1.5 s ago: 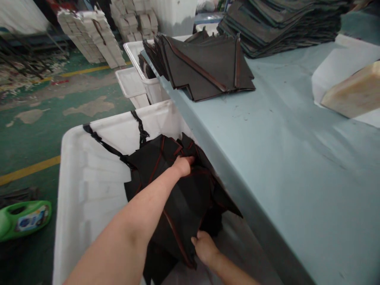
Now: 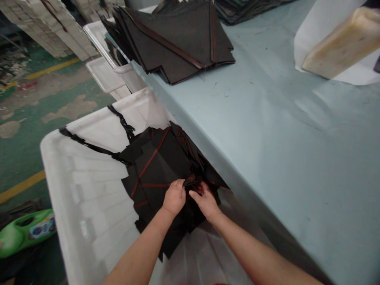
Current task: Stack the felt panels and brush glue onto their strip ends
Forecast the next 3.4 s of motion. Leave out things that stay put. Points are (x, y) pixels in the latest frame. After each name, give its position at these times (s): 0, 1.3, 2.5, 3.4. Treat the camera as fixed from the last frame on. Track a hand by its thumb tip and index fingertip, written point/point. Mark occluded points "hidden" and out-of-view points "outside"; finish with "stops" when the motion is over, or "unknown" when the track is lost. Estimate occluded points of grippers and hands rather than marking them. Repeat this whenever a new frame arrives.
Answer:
black felt panels with brown strips: (175, 180) hidden outside outside
left hand: (183, 187)/(186, 181) (210, 150)/(207, 147) (309, 101)/(291, 107) (304, 113)/(287, 123)

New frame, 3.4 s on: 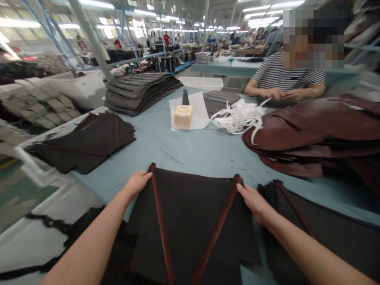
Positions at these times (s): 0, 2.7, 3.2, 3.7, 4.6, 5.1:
black felt panels with brown strips: (193, 224) (175, 216) (175, 216) (175, 216) hidden hidden
black felt panels with brown strips: hidden hidden hidden (148, 284) (188, 226) (195, 227)
right hand: (236, 186)/(231, 187) (120, 253)/(108, 243) unknown

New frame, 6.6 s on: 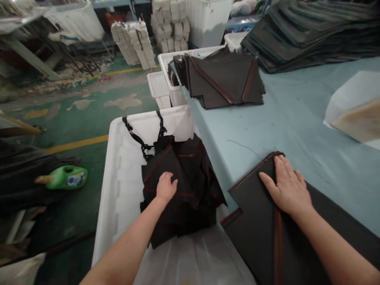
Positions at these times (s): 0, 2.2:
black felt panels with brown strips: (169, 176) (335, 264)
left hand: (179, 182)/(177, 176) (293, 179)/(278, 173)
right hand: (263, 175)/(278, 159) outside

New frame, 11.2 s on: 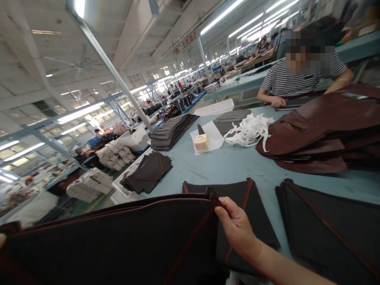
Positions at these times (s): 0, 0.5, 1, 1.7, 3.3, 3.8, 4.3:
black felt panels with brown strips: (119, 245) (142, 228) (215, 216) (218, 217) (214, 201) (258, 205) (355, 214)
right hand: (214, 207)/(209, 207) (233, 199)/(230, 200) (252, 178)/(255, 180) (251, 192)/(253, 195) (251, 202)/(248, 196) unknown

